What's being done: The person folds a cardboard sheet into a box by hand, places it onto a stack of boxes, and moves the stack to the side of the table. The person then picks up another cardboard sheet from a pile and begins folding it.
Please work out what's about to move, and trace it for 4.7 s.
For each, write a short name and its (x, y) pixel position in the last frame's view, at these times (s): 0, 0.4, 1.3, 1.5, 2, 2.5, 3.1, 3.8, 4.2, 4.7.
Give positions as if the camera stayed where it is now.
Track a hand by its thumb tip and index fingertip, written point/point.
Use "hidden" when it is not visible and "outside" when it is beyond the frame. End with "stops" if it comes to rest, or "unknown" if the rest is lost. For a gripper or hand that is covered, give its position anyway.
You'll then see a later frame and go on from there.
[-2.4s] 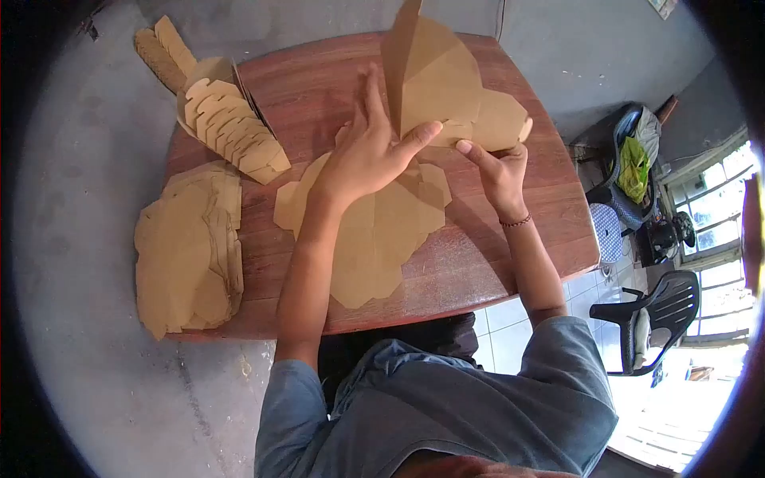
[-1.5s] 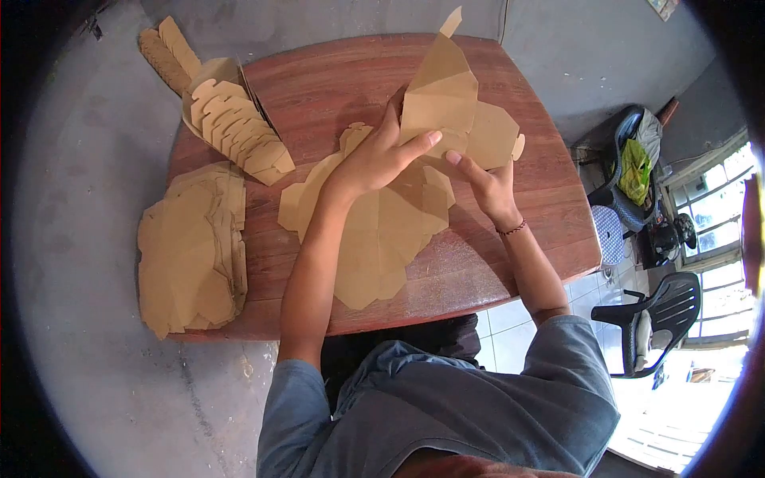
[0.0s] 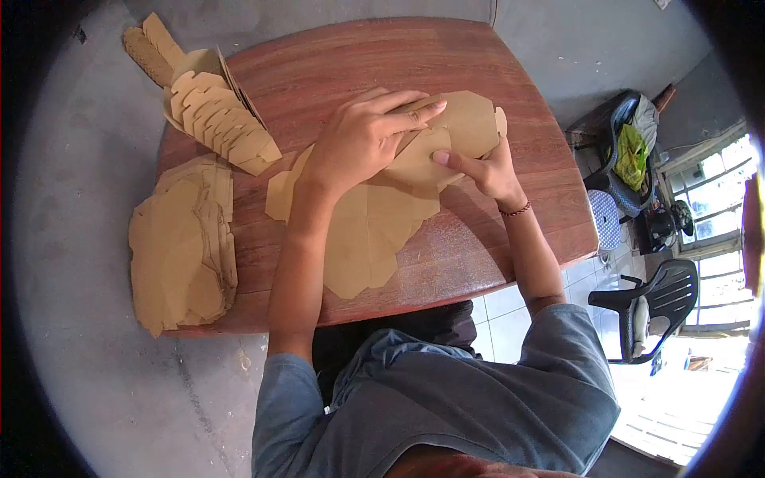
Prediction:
brown cardboard box: (438, 135) (445, 129) (447, 115) (441, 117) (477, 143) (479, 142) (486, 137) (386, 75) (420, 102) (438, 121)
left hand: (408, 125)/(442, 101) (405, 132)/(438, 121) (394, 72)/(399, 82) (390, 75)/(405, 82) (426, 102)/(400, 67) (430, 99)/(399, 78) (433, 103)/(388, 84) (308, 65)/(358, 56) (346, 67)/(393, 70) (385, 78)/(408, 94)
right hand: (437, 157)/(444, 113) (434, 154)/(441, 114) (429, 188)/(409, 153) (450, 181)/(434, 167) (440, 196)/(431, 172) (443, 185)/(432, 165) (452, 180)/(436, 154) (465, 174)/(448, 158) (451, 134)/(508, 77) (448, 139)/(478, 90)

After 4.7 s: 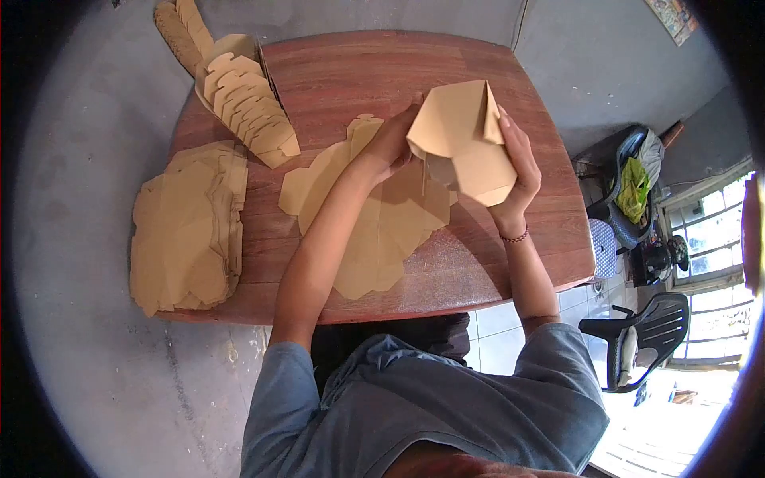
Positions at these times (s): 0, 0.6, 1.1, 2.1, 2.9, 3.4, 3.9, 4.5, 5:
brown cardboard box: (461, 137) (501, 119) (457, 121) (457, 110) (461, 121) (463, 129) (440, 146) (450, 145) (424, 157)
left hand: (419, 90)/(434, 109) (467, 140)/(460, 132) (465, 133)/(472, 120) (463, 124)/(458, 131) (468, 136)/(466, 129) (479, 180)/(480, 141) (418, 180)/(423, 164) (440, 167)/(437, 133) (417, 181)/(421, 159)
right hand: (470, 155)/(503, 113) (515, 131)/(535, 108) (474, 156)/(484, 132) (469, 153)/(482, 150) (479, 147)/(522, 126) (483, 153)/(515, 121) (448, 174)/(453, 152) (494, 147)/(500, 134) (459, 175)/(451, 152)

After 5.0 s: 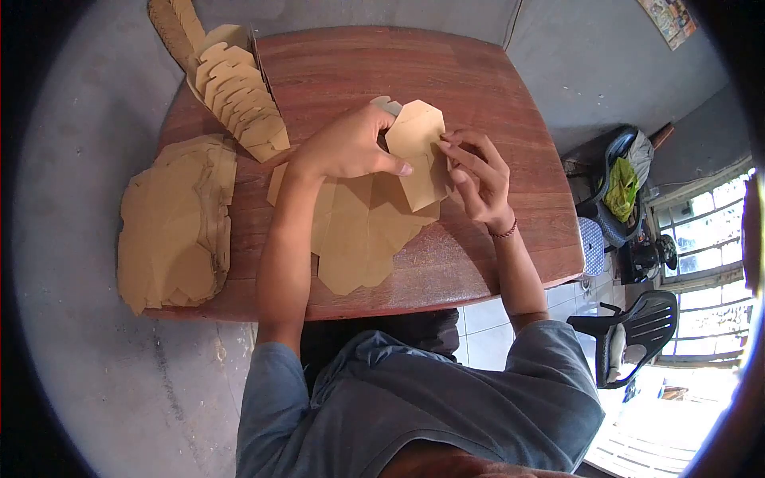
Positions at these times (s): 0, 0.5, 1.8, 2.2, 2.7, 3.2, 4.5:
brown cardboard box: (417, 151) (415, 154) (433, 136) (461, 116) (450, 64) (433, 59) (423, 56)
left hand: (410, 174)/(413, 153) (406, 174)/(396, 158) (414, 160)/(417, 162) (467, 151)/(457, 54) (420, 79)/(364, 7) (417, 92)/(428, 38) (407, 92)/(402, 26)
right hand: (452, 169)/(444, 147) (429, 174)/(438, 162) (434, 179)/(446, 123) (463, 149)/(494, 109) (469, 86)/(491, 44) (440, 81)/(450, 44) (408, 89)/(412, 79)

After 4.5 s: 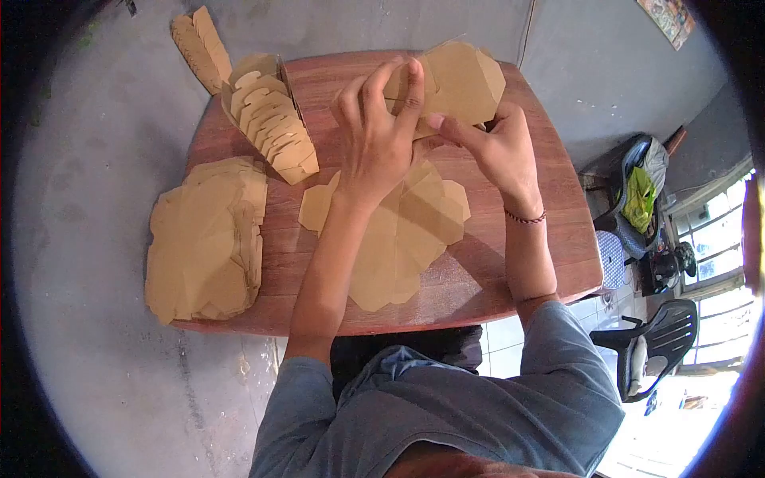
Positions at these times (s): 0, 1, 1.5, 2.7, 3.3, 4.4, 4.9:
brown cardboard box: (445, 88) (441, 109) (450, 92) outside (258, 44) (249, 68) (250, 63)
left hand: (431, 121)/(425, 63) (372, 82)/(376, 91) (453, 147)/(446, 80) (256, 105)/(219, 88) (254, 126)/(247, 116) (249, 113)/(237, 99) (223, 62)/(232, 56)
right hand: (433, 121)/(435, 110) (468, 108)/(477, 76) (464, 104)/(466, 80) (450, 8)/outside (268, 42)/(280, 23) (277, 82)/(269, 71) (265, 36)/(264, 26)

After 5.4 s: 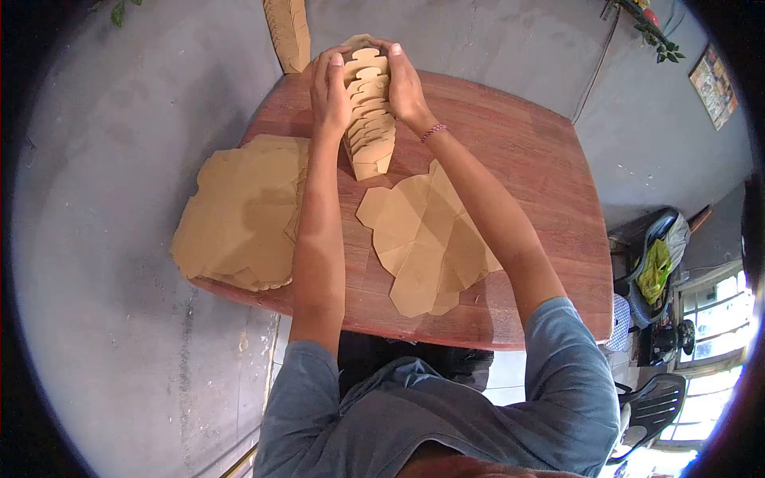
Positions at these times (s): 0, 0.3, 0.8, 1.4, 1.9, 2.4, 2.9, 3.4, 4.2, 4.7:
left hand: (334, 56)/(350, 51) (336, 65)/(347, 57) (335, 104)/(337, 93) (348, 138)/(330, 128) (359, 133)/(340, 122) (359, 137)/(339, 122) (366, 148)/(349, 126) (372, 152)/(348, 133) (377, 162)/(329, 136) (473, 297)/(493, 246)
right hand: (397, 45)/(375, 44) (403, 50)/(389, 39) (401, 79)/(380, 75) (391, 171)/(397, 114) (373, 171)/(376, 117) (368, 176)/(373, 118) (371, 185)/(360, 141) (370, 185)/(369, 126) (459, 197)/(470, 145) (503, 216)/(506, 204)

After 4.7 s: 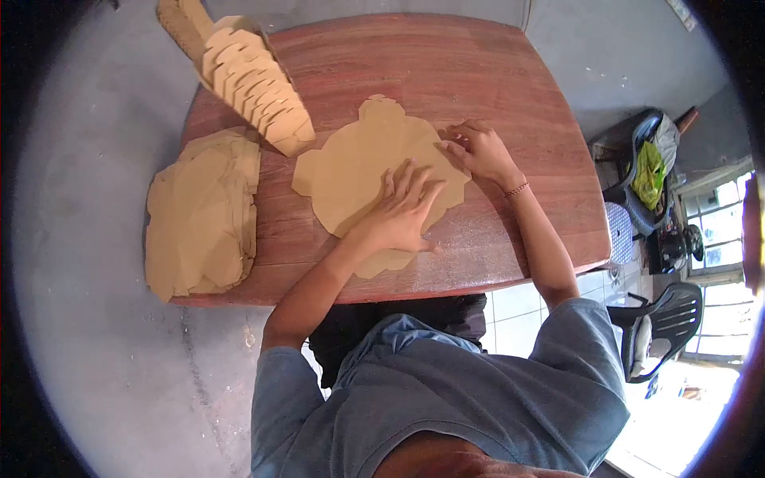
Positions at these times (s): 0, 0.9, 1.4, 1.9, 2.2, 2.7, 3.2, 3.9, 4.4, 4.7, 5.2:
die-cut brown cardboard sheet: (380, 174) (378, 174) (610, 107) (434, 150) (422, 150) (427, 148) (410, 139) (405, 158) (411, 164) stops
left hand: (434, 242)/(440, 181) (423, 193)/(420, 174) (318, 141)/(337, 104) (329, 122)/(373, 120) (372, 133)/(347, 113) (396, 202)/(420, 174) (393, 152)/(397, 148) (404, 164)/(407, 168) (410, 172)/(410, 171) (411, 172)/(411, 168) (412, 184)/(409, 170)
right hand: (447, 144)/(449, 130) (455, 175)/(434, 162) (599, 110)/(598, 99) (489, 131)/(488, 109) (476, 134)/(480, 114) (486, 129)/(488, 114) (480, 129)/(481, 100) (428, 175)/(428, 147) (425, 174)/(440, 153) (427, 174)/(441, 153) (435, 187)/(438, 159)

